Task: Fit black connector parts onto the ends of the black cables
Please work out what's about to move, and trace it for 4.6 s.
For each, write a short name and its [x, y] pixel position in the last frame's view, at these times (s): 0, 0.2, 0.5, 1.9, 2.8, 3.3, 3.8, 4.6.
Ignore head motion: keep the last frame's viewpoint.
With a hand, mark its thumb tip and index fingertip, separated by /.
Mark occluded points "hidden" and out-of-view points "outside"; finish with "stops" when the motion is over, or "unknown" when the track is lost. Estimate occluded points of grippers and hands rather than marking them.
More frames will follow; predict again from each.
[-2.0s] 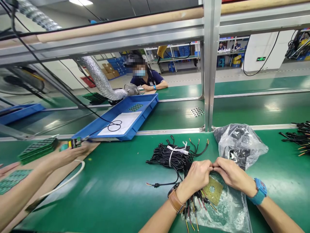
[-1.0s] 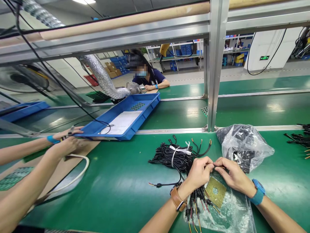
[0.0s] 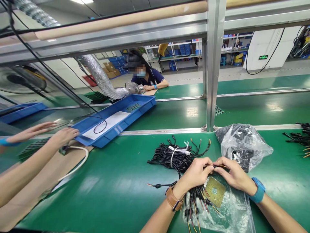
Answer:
black cable with coloured wire ends: [212, 166] [210, 166] [210, 168] [198, 182] hidden hidden hidden hidden
black cable with coloured wire ends: hidden hidden hidden hidden [205, 151] hidden hidden [209, 178]
left hand: [211, 168]/[212, 172] [209, 168]/[210, 171] [210, 168]/[210, 173] [203, 182]/[205, 188] [205, 154]/[204, 151] unknown
right hand: [215, 168]/[214, 169] [215, 169]/[215, 170] [214, 170]/[213, 172] [234, 158]/[235, 161] [229, 159]/[227, 154] [222, 148]/[224, 149] [226, 151]/[227, 150] [217, 177]/[216, 178]

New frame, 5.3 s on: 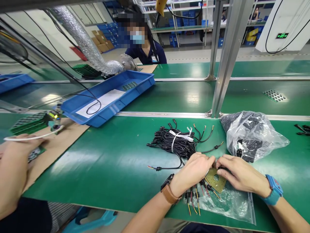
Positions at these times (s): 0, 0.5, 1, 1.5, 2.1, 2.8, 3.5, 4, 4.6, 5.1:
black cable with coloured wire ends: [211, 166] [214, 164] [212, 161] [212, 160] [212, 160] [213, 162] [213, 158] [211, 156] stops
small black connector: [220, 168] [230, 153] [226, 156] [224, 157] [224, 157] [222, 161] [219, 159] [215, 156] stops
left hand: [208, 163]/[210, 167] [213, 164]/[215, 165] [217, 161]/[218, 164] [215, 160]/[216, 164] [214, 160]/[217, 162] [217, 162]/[217, 168] [213, 158]/[213, 161] [209, 157]/[206, 165] [210, 156]/[207, 164] [211, 157]/[211, 163]
right hand: [218, 171]/[219, 172] [226, 156]/[224, 155] [225, 160]/[219, 155] [224, 160]/[219, 157] [223, 160]/[218, 156] [223, 162]/[216, 160] [222, 160]/[215, 157] [217, 161]/[210, 158] [217, 160]/[211, 158] [216, 161]/[214, 161]

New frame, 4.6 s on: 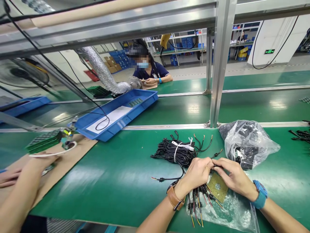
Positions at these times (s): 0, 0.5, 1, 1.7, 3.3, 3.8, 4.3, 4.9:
black cable with coloured wire ends: [211, 164] [211, 164] [210, 163] [210, 166] [202, 172] [210, 165] hidden hidden
black cable with coloured wire ends: hidden hidden hidden hidden hidden hidden [207, 144] [211, 173]
left hand: [211, 164]/[208, 172] [211, 165]/[212, 171] [212, 165]/[213, 168] [210, 166]/[210, 172] [206, 170]/[207, 176] [209, 167]/[211, 168] [210, 149]/[211, 147] [208, 171]/[210, 176]
right hand: [216, 168]/[211, 166] [216, 168]/[214, 169] [217, 166]/[216, 166] [215, 169]/[213, 170] [235, 152]/[236, 157] [234, 155]/[236, 160] [236, 156]/[237, 159] [235, 149]/[240, 157]

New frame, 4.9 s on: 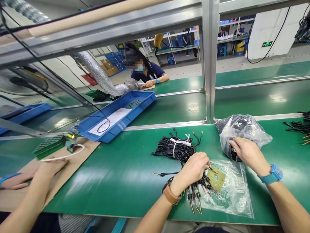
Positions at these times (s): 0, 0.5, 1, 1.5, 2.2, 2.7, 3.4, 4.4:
black cable with coloured wire ends: [208, 166] [210, 165] [208, 166] [208, 163] [209, 162] [211, 155] [211, 159] [206, 154]
small black connector: hidden [218, 163] hidden hidden hidden [224, 147] [219, 157] [216, 154]
left hand: [205, 164]/[207, 169] [207, 165]/[207, 170] [207, 167]/[207, 169] [205, 163]/[206, 169] [207, 162]/[207, 166] [210, 157]/[215, 155] [214, 158]/[216, 162] [209, 155]/[210, 157]
right hand: [230, 143]/[235, 150] [218, 165]/[216, 165] [214, 164]/[214, 167] [214, 160]/[216, 163] [217, 153]/[216, 156] [223, 147]/[222, 145] [216, 160]/[216, 158] [218, 157]/[212, 154]

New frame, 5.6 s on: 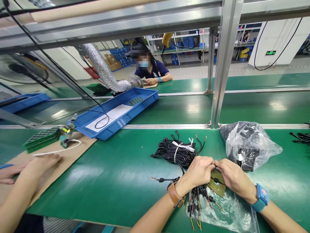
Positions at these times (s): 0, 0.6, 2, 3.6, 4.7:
black cable with coloured wire ends: [213, 165] [213, 164] [212, 164] [203, 170] hidden
left hand: [212, 165]/[211, 173] [213, 163]/[213, 169] [211, 164]/[212, 169] [208, 168]/[211, 171] [207, 158]/[209, 158]

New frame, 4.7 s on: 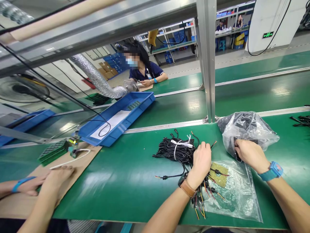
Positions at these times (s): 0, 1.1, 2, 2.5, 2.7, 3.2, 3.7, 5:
black cable with coloured wire ends: [211, 147] [211, 163] [213, 164] [213, 166] [212, 166] [213, 158] [214, 159] [211, 155]
small black connector: hidden hidden hidden hidden hidden [225, 149] [220, 157] [222, 154]
left hand: [207, 152]/[209, 152] [205, 165]/[210, 168] [207, 166]/[210, 167] [206, 163]/[211, 166] [207, 163]/[211, 166] [219, 162]/[220, 160] [215, 157]/[216, 162] [214, 162]/[216, 154]
right hand: [237, 147]/[238, 150] [218, 163]/[218, 167] [220, 157]/[220, 164] [219, 161]/[220, 167] [219, 162]/[221, 168] [224, 150]/[222, 149] [220, 158]/[219, 157] [222, 156]/[219, 155]

